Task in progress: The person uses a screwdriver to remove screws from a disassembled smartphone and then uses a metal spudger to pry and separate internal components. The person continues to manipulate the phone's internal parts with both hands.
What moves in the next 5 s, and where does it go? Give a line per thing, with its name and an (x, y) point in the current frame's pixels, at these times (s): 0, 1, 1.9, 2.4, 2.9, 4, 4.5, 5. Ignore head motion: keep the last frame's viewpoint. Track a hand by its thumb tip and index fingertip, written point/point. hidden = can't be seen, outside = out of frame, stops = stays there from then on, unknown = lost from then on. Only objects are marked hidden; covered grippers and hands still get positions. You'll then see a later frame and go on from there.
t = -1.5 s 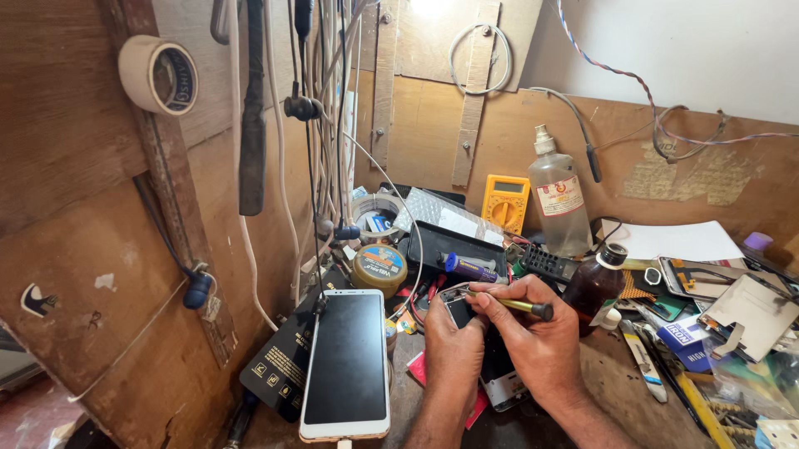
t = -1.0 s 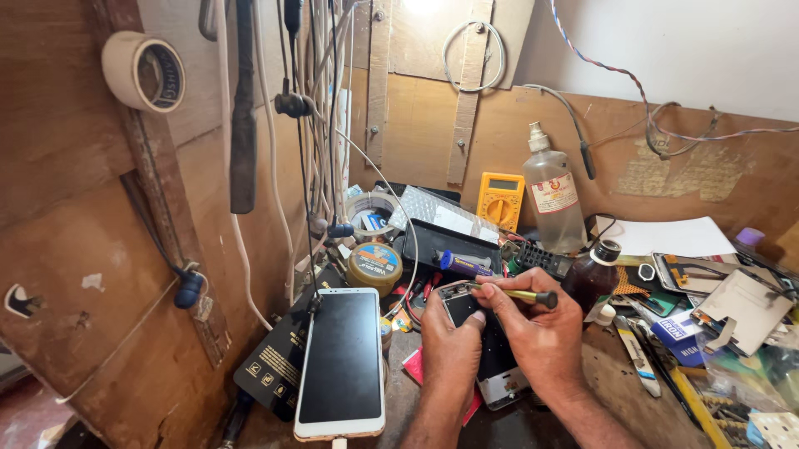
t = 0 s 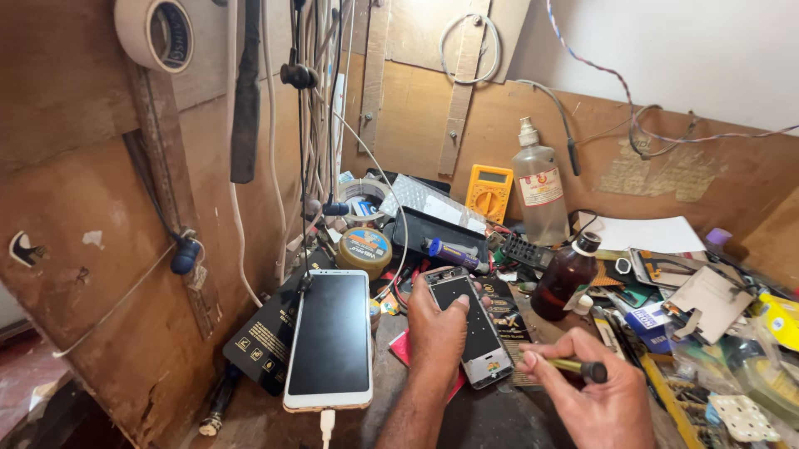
disassembled smartphone: (472, 328) (468, 326) (501, 334) (511, 366) (519, 295) (461, 298) stops
yellow-green screwdriver with black cap: (561, 364) (522, 398) (628, 380) (591, 348) (569, 371) (566, 354) (552, 359) (544, 365)
left hand: (467, 300)/(456, 276) (464, 300)/(457, 273) (502, 297)/(484, 267) (533, 335)/(523, 289) (513, 300)/(494, 304) (475, 305)/(464, 296) (470, 309)/(463, 298) (465, 307)/(461, 299)
right hand: (534, 357)/(535, 361) (496, 390)/(505, 389) (622, 336)/(598, 343) (564, 335)/(569, 368) (565, 322)/(553, 336) (536, 350)/(530, 342) (521, 352)/(518, 344) (515, 360)/(514, 345)

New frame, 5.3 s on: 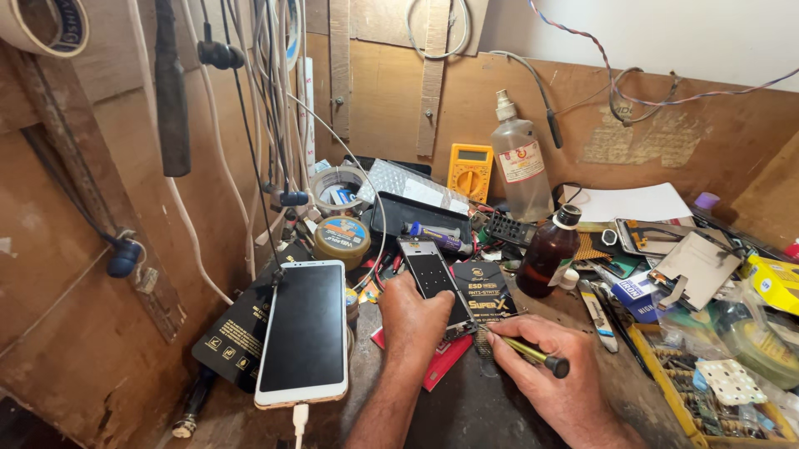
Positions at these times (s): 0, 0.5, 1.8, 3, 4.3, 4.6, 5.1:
yellow-green screwdriver with black cap: (524, 348) (523, 347) (524, 343) (512, 340) (509, 333) (497, 315) (489, 303)
right hand: (496, 344)/(494, 329) (492, 341)/(490, 326) (507, 342)/(504, 326) (500, 345)/(497, 326) (489, 331)/(485, 309) (477, 314)/(477, 298) (469, 300)/(469, 282)

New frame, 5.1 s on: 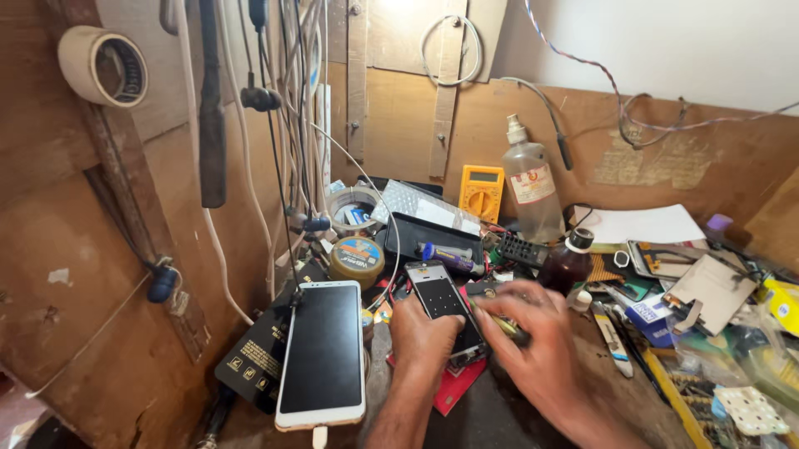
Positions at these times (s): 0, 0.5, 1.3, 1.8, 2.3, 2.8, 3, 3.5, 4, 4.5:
yellow-green screwdriver with black cap: (502, 324) (505, 321) (502, 289) (498, 286) (468, 295) (497, 288) (497, 286) (471, 293) (497, 289) (515, 288)
left hand: (459, 320)/(454, 306) (461, 320)/(455, 300) (463, 315)/(451, 285) (462, 319)/(455, 288) (459, 316)/(457, 293) (462, 317)/(453, 290) (460, 319)/(451, 293) (459, 308)/(449, 296) (465, 318)/(458, 297) (464, 319)/(457, 296)
right hand: (482, 321)/(482, 303) (480, 310)/(481, 295) (485, 281)/(487, 271) (477, 281)/(480, 273) (448, 288)/(450, 274) (477, 278)/(479, 269) (476, 282)/(479, 272) (449, 291)/(453, 285) (478, 281)/(481, 272) (494, 286)/(495, 288)

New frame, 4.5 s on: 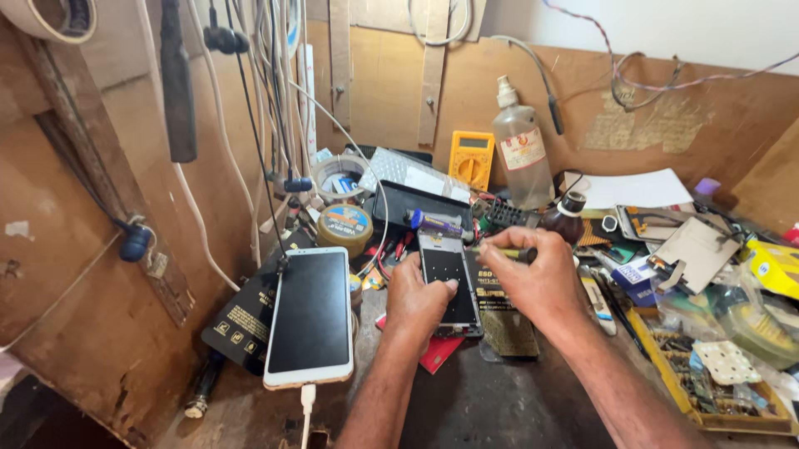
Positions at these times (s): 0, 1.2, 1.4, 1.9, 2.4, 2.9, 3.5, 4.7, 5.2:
disassembled smartphone: (448, 284) (446, 283) (447, 284) (446, 282) (445, 281) (444, 283) (430, 274) (440, 280) (439, 280)
yellow-green screwdriver with black cap: (507, 252) (504, 273) (522, 309) (521, 311) (507, 297) (489, 262) (455, 257) (468, 256) (463, 255)
left hand: (456, 283)/(450, 261) (452, 283)/(446, 263) (449, 283)/(443, 265) (448, 281)/(439, 260) (448, 281)/(439, 260) (450, 281)/(442, 260) (451, 268)/(443, 258) (453, 281)/(446, 259) (457, 277)/(448, 261)
right hand: (486, 250)/(487, 252) (486, 270)/(494, 262) (497, 302)/(507, 297) (497, 306)/(503, 297) (490, 297)/(494, 285) (475, 256)/(478, 249) (436, 245)/(439, 237) (444, 249)/(439, 245) (445, 245)/(446, 237)

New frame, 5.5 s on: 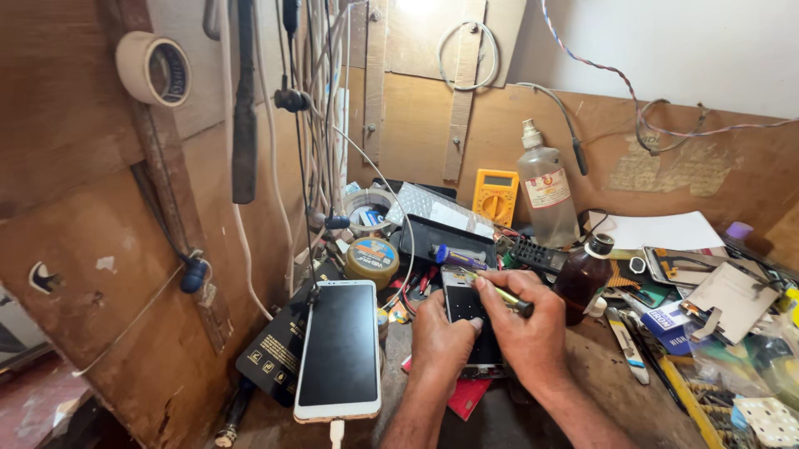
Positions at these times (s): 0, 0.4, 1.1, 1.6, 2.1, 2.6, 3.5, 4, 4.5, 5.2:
disassembled smartphone: (471, 322) (471, 321) (474, 322) (474, 323) (475, 322) (472, 322) (466, 321) (457, 306) (463, 305) (456, 313)
yellow-green screwdriver with black cap: (502, 293) (512, 293) (521, 289) (529, 287) (537, 308) (553, 356) (574, 380) (610, 385) (588, 367) (605, 372)
left hand: (477, 322)/(471, 300) (477, 321)/(471, 299) (477, 323)/(471, 302) (478, 323)/(472, 300) (477, 323)/(470, 302) (476, 323)/(469, 304) (471, 320)/(463, 298) (464, 306)/(454, 295) (468, 308)/(460, 287) (460, 310)/(444, 296)
right hand: (483, 285)/(483, 275) (496, 284)/(498, 275) (505, 281)/(504, 278) (511, 283)/(510, 288) (517, 308)/(518, 309) (524, 350)/(528, 355) (550, 372)/(542, 379) (591, 378)/(587, 366) (566, 387)/(584, 351) (562, 282)/(605, 262)

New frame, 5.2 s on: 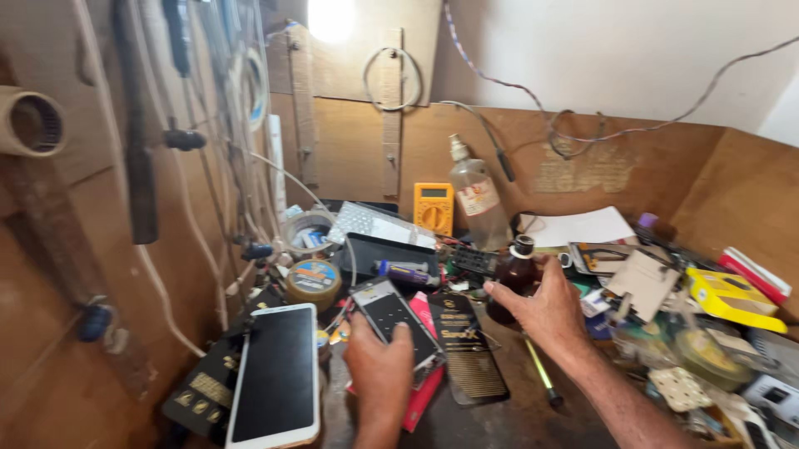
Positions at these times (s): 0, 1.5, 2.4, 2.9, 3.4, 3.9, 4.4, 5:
brown bottle: (513, 278) (463, 266) stops
small cleaning brush: hidden (515, 292) (515, 292) (515, 292) (502, 292) (535, 257) (554, 289) (459, 347)
right hand: (491, 285)/(529, 262) (553, 260)/(561, 253) (520, 326)/(523, 327) (556, 285)/(555, 279) (522, 290)/(518, 287) (535, 261)/(540, 253) (565, 267)/(544, 293) (473, 367)/(457, 332)

